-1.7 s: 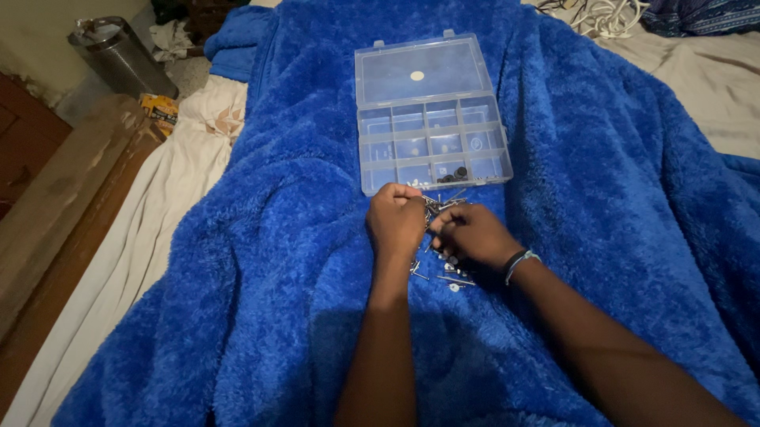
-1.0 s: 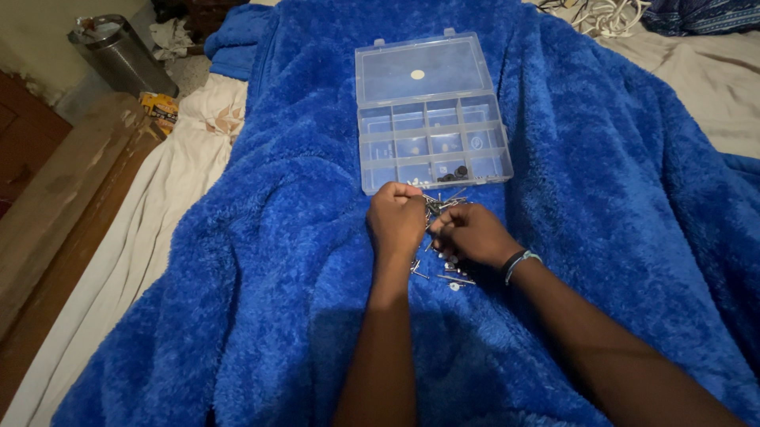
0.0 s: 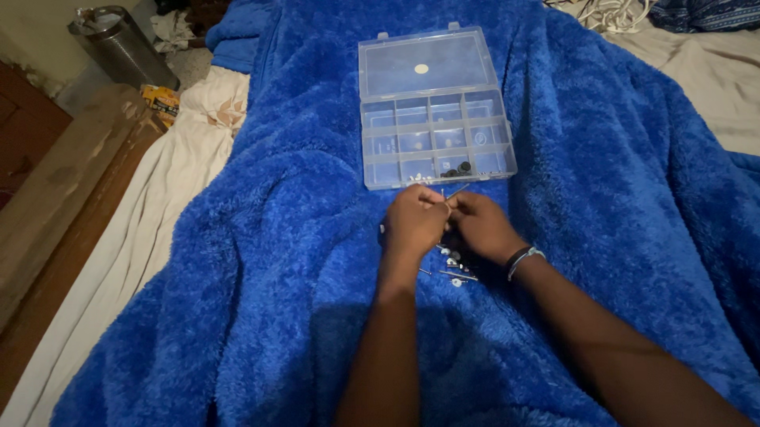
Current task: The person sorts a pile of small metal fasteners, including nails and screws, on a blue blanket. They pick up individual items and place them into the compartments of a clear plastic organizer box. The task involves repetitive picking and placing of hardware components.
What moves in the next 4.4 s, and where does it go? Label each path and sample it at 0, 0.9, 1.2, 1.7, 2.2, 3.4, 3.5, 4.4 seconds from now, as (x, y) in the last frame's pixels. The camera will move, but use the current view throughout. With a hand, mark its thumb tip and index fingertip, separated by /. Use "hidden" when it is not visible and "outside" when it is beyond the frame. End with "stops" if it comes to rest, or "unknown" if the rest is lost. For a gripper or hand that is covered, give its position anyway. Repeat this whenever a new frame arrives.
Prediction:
right hand: (447, 210)/(446, 217) (445, 201)/(442, 207) (441, 206)/(439, 210) (441, 207)/(440, 215) (438, 210)/(435, 205) (442, 204)/(444, 224) (442, 202)/(444, 224) (444, 208)/(447, 232)

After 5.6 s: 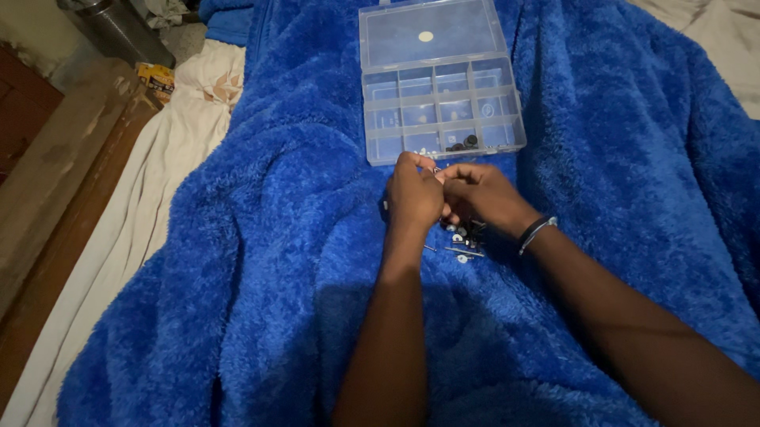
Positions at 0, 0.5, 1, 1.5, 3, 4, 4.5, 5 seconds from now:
small white fastener: (439, 177) (459, 178) (452, 160) (440, 139) hidden hidden hidden hidden
pile of metal nails and screws: (458, 231) (458, 231) (458, 231) (458, 231) (458, 205) (452, 223) stops
left hand: (430, 170)/(427, 166) (425, 173)/(423, 176) (439, 203)/(425, 186) (435, 200)/(428, 198) (432, 180)/(412, 174) (443, 196)/(435, 196) (447, 187)/(432, 197) (432, 198)/(425, 194)
right hand: (442, 181)/(433, 188) (466, 169)/(463, 192) (454, 151)/(448, 167) (446, 129)/(437, 127) (478, 186)/(474, 154) (456, 199)/(448, 195) (461, 193)/(454, 193) (472, 212)/(475, 215)

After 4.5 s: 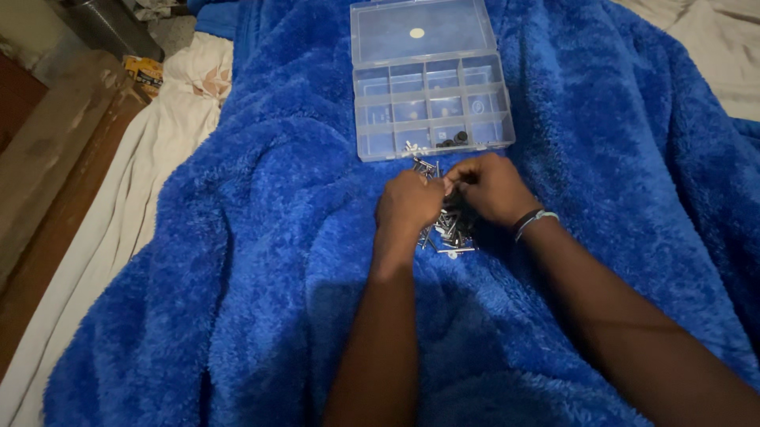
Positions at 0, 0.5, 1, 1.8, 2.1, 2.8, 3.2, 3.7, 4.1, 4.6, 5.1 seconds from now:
small white screw: hidden hidden hidden hidden hidden hidden hidden hidden (451, 189) (442, 171) (436, 169)
left hand: (441, 181)/(426, 191) (426, 192)/(419, 188) (409, 158)/(409, 160) (412, 159)/(414, 160) (412, 158)/(415, 158) (414, 159)/(416, 160) (415, 159)/(417, 159) (416, 160)/(418, 161) (416, 163)/(418, 163) (447, 175)/(439, 179) (440, 176)/(441, 177)
right hand: (455, 188)/(448, 187) (466, 207)/(469, 209) (457, 230)/(428, 216) (459, 194)/(454, 191) (452, 208)/(450, 203) (449, 195)/(454, 184) (449, 185)/(456, 183) (455, 177)/(459, 186) (450, 197)/(458, 195) (445, 168)/(453, 181) (443, 166)/(449, 176)

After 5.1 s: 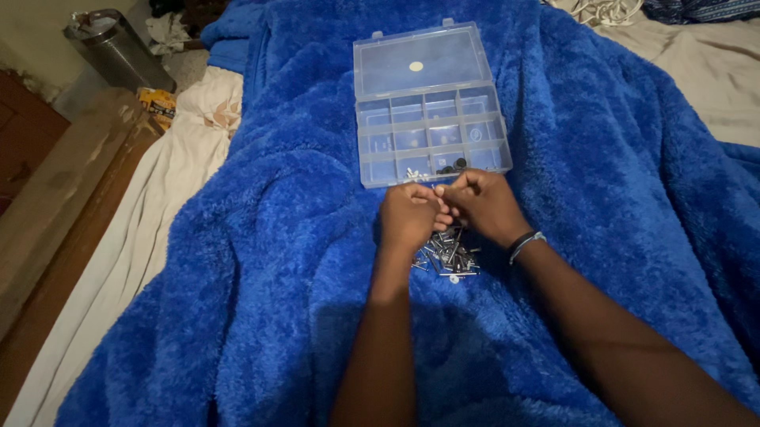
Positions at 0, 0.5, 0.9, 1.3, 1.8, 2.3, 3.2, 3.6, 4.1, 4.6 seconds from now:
small white screw: (435, 192) (433, 198) (435, 192) (436, 195) (439, 204) (436, 200) (431, 152) hidden hidden hidden
left hand: (439, 199)/(440, 200) (431, 203)/(427, 190) (438, 196)/(436, 180) (438, 197)/(432, 182) (436, 202)/(429, 186) (432, 201)/(424, 191) (422, 192)/(419, 190) (424, 196)/(414, 197) (431, 205)/(412, 200) (424, 202)/(417, 198)
right hand: (441, 190)/(447, 198) (440, 204)/(436, 202) (445, 194)/(442, 195) (449, 192)/(443, 198) (450, 202)/(441, 204) (446, 206)/(439, 208) (433, 149)/(437, 162) (469, 181)/(460, 188) (450, 221)/(451, 216) (453, 227)/(454, 229)

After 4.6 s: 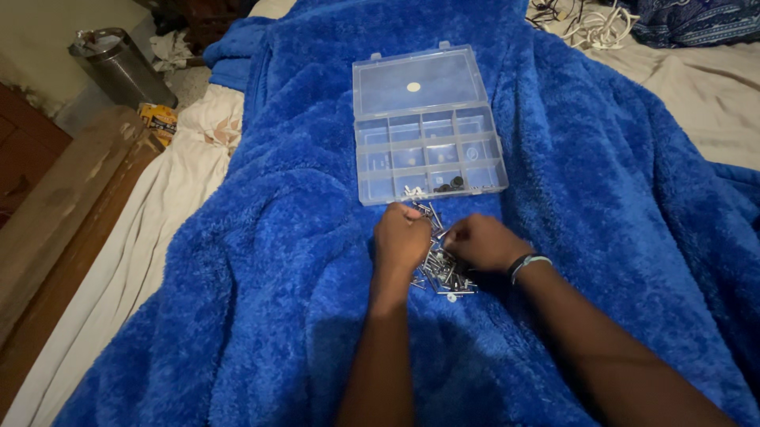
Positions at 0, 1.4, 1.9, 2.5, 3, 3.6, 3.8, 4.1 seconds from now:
right hand: (450, 244)/(451, 246) (454, 261)/(430, 235) (449, 277)/(434, 280) (433, 279)/(444, 276) (441, 283)/(445, 276) stops

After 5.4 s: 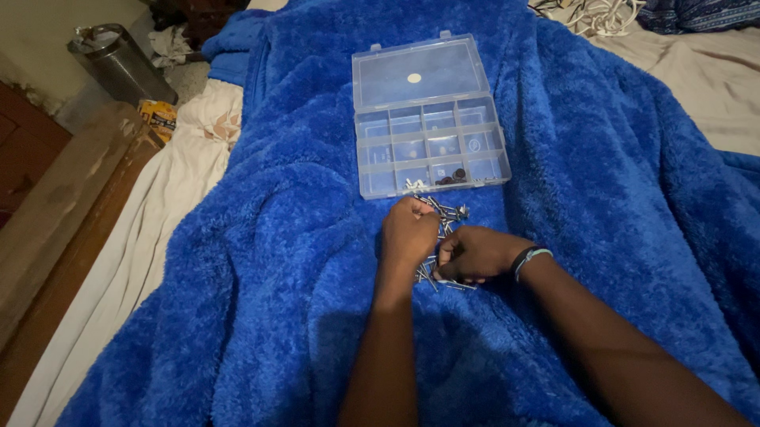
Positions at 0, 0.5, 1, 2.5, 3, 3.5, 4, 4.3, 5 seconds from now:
left hand: (430, 214)/(428, 213) (431, 216)/(429, 215) (434, 217)/(429, 215) (440, 222)/(441, 220) stops
right hand: (436, 277)/(453, 278) (444, 275)/(453, 277) (444, 274)/(454, 277) (438, 269)/(456, 278) (445, 238)/(438, 236) (447, 237)/(439, 237) (450, 245)/(444, 250) stops

